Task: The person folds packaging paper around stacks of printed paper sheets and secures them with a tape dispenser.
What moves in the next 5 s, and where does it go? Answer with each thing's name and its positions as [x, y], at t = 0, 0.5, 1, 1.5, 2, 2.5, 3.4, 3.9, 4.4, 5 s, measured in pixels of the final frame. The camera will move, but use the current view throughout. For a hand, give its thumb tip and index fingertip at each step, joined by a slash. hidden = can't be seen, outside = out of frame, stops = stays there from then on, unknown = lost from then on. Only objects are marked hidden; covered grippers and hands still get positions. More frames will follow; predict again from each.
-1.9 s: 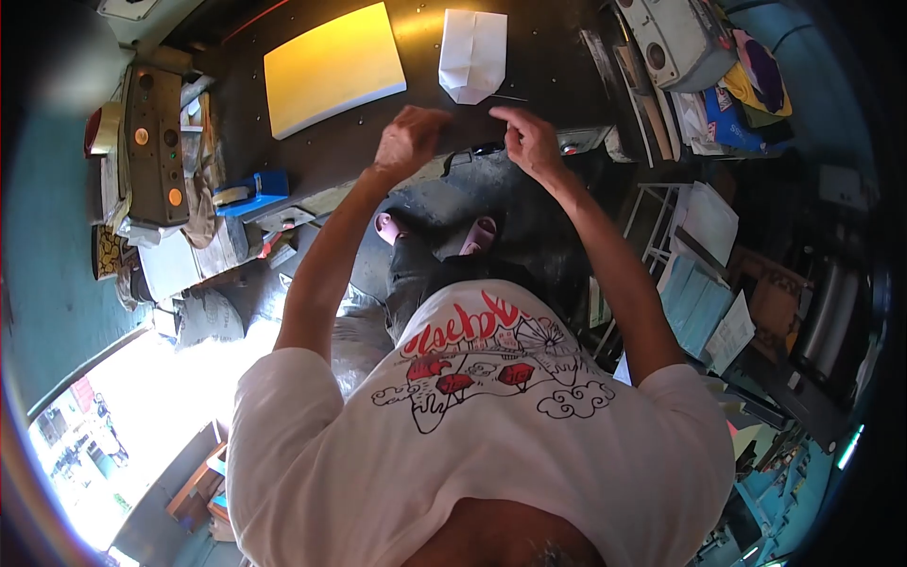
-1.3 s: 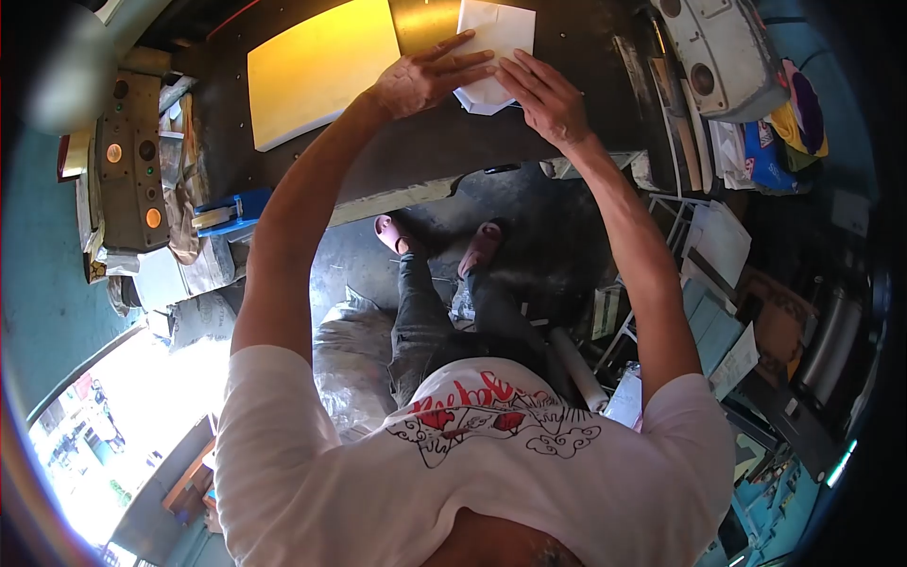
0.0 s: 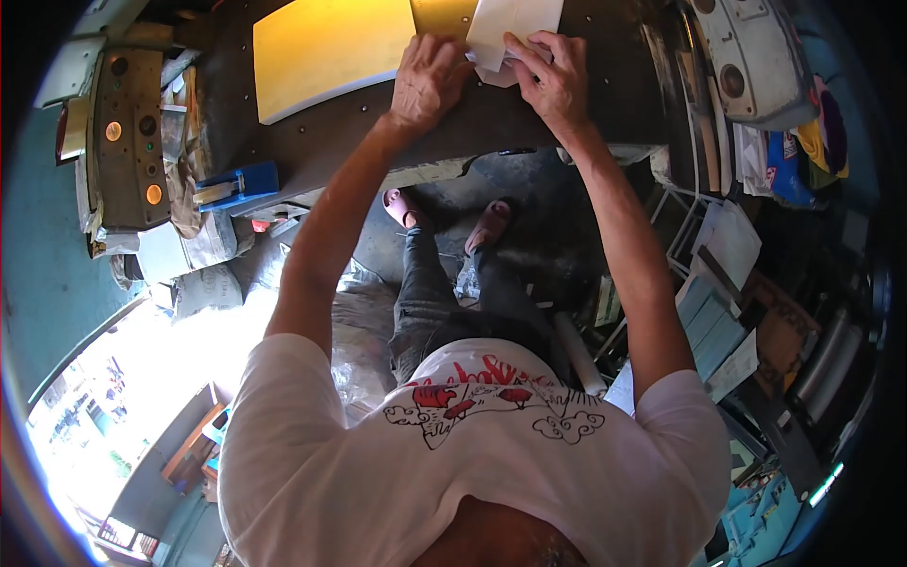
left hand: [467, 63]/[470, 44] [474, 39]/[453, 38] [478, 50]/[452, 44] [464, 52]/[461, 51] [475, 55]/[471, 63] [478, 68]/[476, 75] [470, 57]/[471, 65] [466, 57]/[470, 65] [473, 56]/[474, 61] [471, 42]/[481, 45]

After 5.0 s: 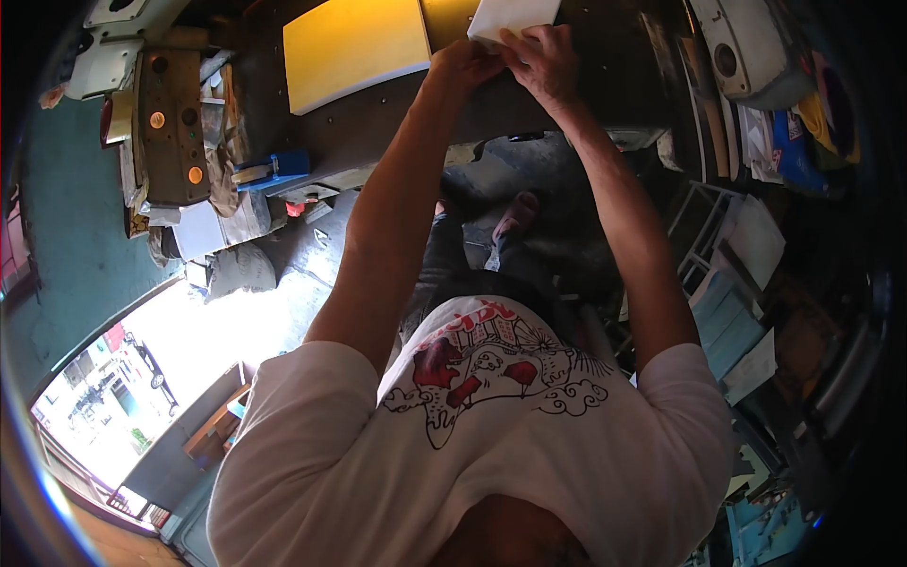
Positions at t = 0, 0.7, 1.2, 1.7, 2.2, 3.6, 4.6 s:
white paper-wrapped package: [513, 17] [513, 21] [515, 15] [515, 23] [511, 21] [500, 9] [489, 9]
left hand: [477, 38]/[488, 40] [469, 40]/[480, 42] [478, 38]/[494, 12] [481, 46]/[500, 29] [484, 53]/[502, 30] [486, 50]/[507, 33] [477, 46]/[498, 29]
right hand: [504, 49]/[500, 33] [505, 57]/[497, 34] [512, 53]/[499, 34] [508, 57]/[500, 32] [511, 53]/[502, 32] [288, 180]/[284, 156] [289, 161]/[293, 159]

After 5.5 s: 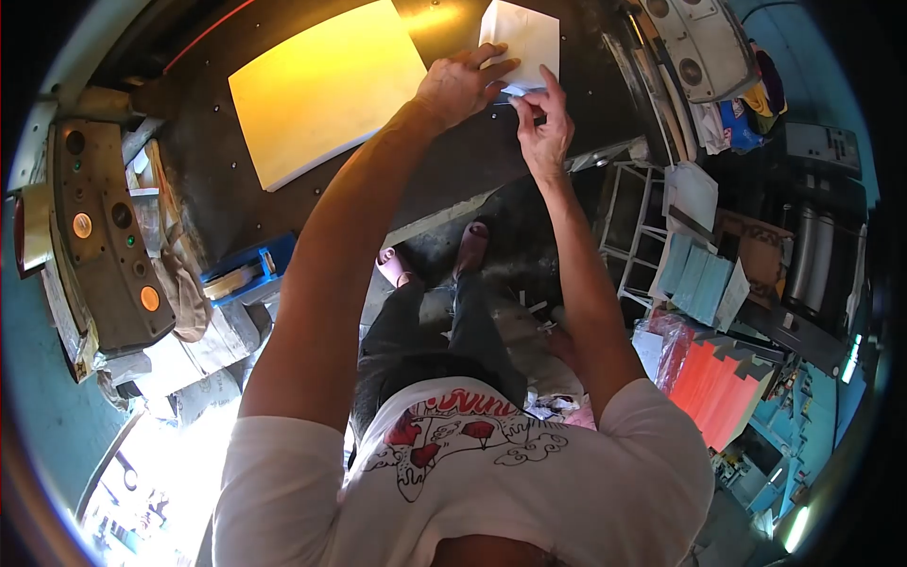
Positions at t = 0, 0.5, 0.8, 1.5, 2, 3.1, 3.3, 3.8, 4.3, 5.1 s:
left hand: [496, 90]/[518, 64] [498, 88]/[517, 62] [497, 88]/[516, 62] [496, 87]/[515, 63] [502, 91]/[517, 64] [300, 331]/[279, 313] [290, 314]/[272, 293] [287, 314]/[281, 293] [506, 121]/[532, 70] [524, 83]/[546, 51]
right hand: [514, 100]/[533, 73] [511, 103]/[535, 76] [511, 94]/[533, 70] [510, 87]/[539, 71] [530, 97]/[560, 72] [254, 266]/[255, 246] [246, 268]/[259, 250] [316, 244]/[311, 243] [539, 101]/[575, 77] [531, 88]/[561, 68]

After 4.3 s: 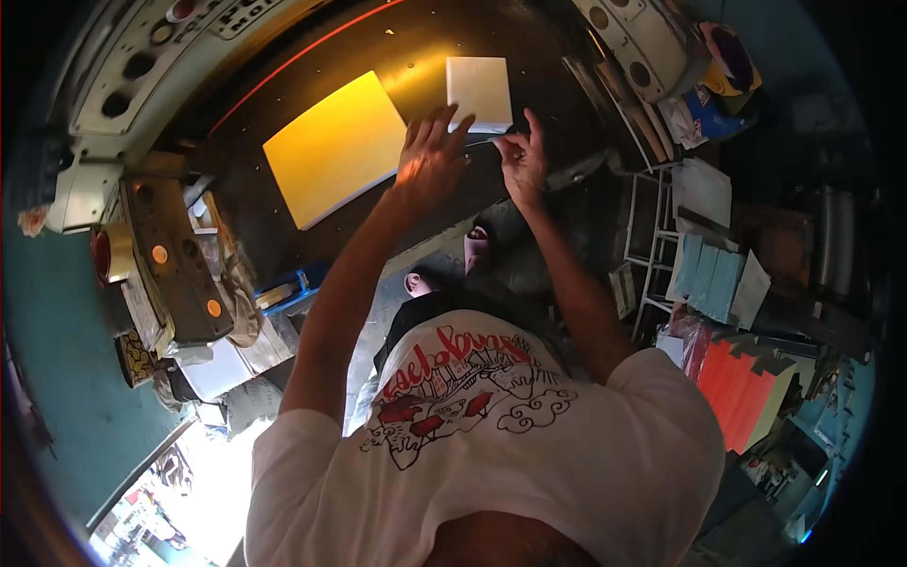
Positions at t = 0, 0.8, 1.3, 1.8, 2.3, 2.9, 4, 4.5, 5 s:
left hand: [464, 163]/[472, 121] [484, 125]/[495, 96] [479, 125]/[492, 97] [360, 305]/[358, 286] [296, 321]/[285, 309] [305, 318]/[298, 304] [449, 140]/[455, 96] [452, 130]/[458, 99] [446, 130]/[457, 98]
right hand: [497, 139]/[523, 112] [495, 126]/[516, 104] [504, 130]/[507, 127] [389, 225]/[380, 207] [294, 284]/[299, 275] [340, 256]/[336, 255] [457, 135]/[452, 121] [459, 132]/[456, 121] [465, 125]/[471, 113]

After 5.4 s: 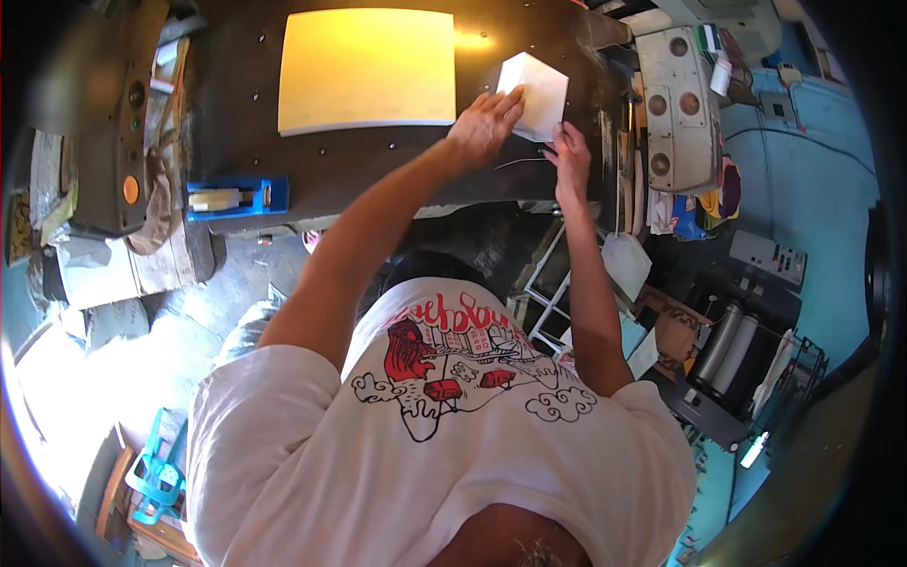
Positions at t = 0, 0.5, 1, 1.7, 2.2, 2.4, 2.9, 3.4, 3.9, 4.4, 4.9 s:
white paper-wrapped package: [533, 96] [537, 111] [522, 128] stops
left hand: [500, 132]/[522, 102] [529, 125]/[503, 94] [477, 220]/[484, 191] [268, 244]/[264, 233] [280, 240]/[274, 222] [282, 243]/[273, 220] [500, 205]/[521, 173] [537, 192]/[562, 145] [539, 177]/[559, 144] [534, 169]/[556, 143] [533, 167]/[555, 144]
right hand: [555, 128]/[567, 124] [561, 127]/[546, 134] [554, 92]/[569, 78] [250, 190]/[259, 182] [275, 191]/[286, 184] [311, 198]/[315, 189] [541, 183]/[554, 171] [550, 188]/[571, 167] [541, 174]/[558, 156] [540, 169]/[557, 158] [545, 166]/[557, 159]

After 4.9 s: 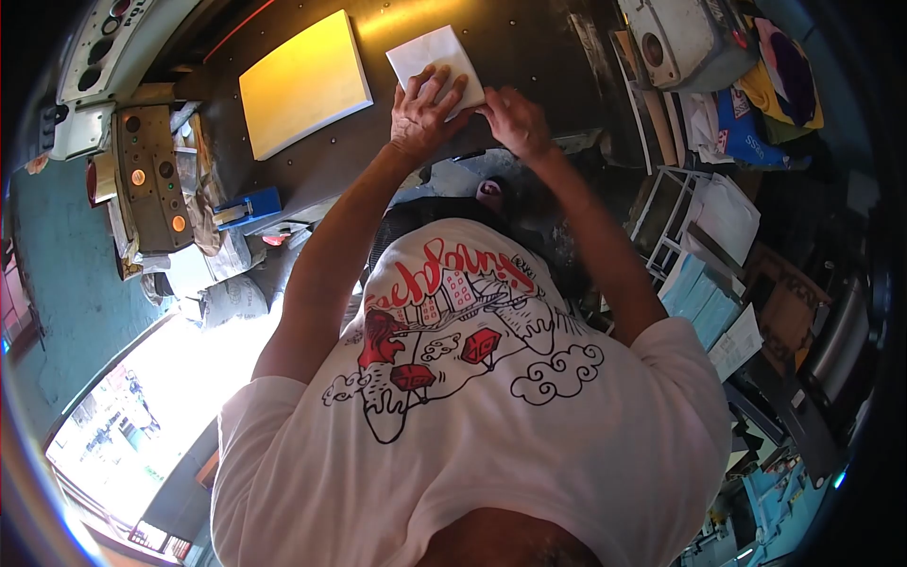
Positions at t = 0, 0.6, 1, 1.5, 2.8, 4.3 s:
left hand: [464, 111]/[466, 78] [427, 136]/[423, 102] [313, 249]/[300, 234] [282, 239]/[276, 228] [423, 157]/[406, 105] [430, 124]/[423, 92]
right hand: [483, 105]/[489, 92] [509, 96]/[515, 77] [298, 214]/[296, 199] [241, 207]/[253, 194] [443, 141]/[417, 120] [435, 123]/[421, 106]

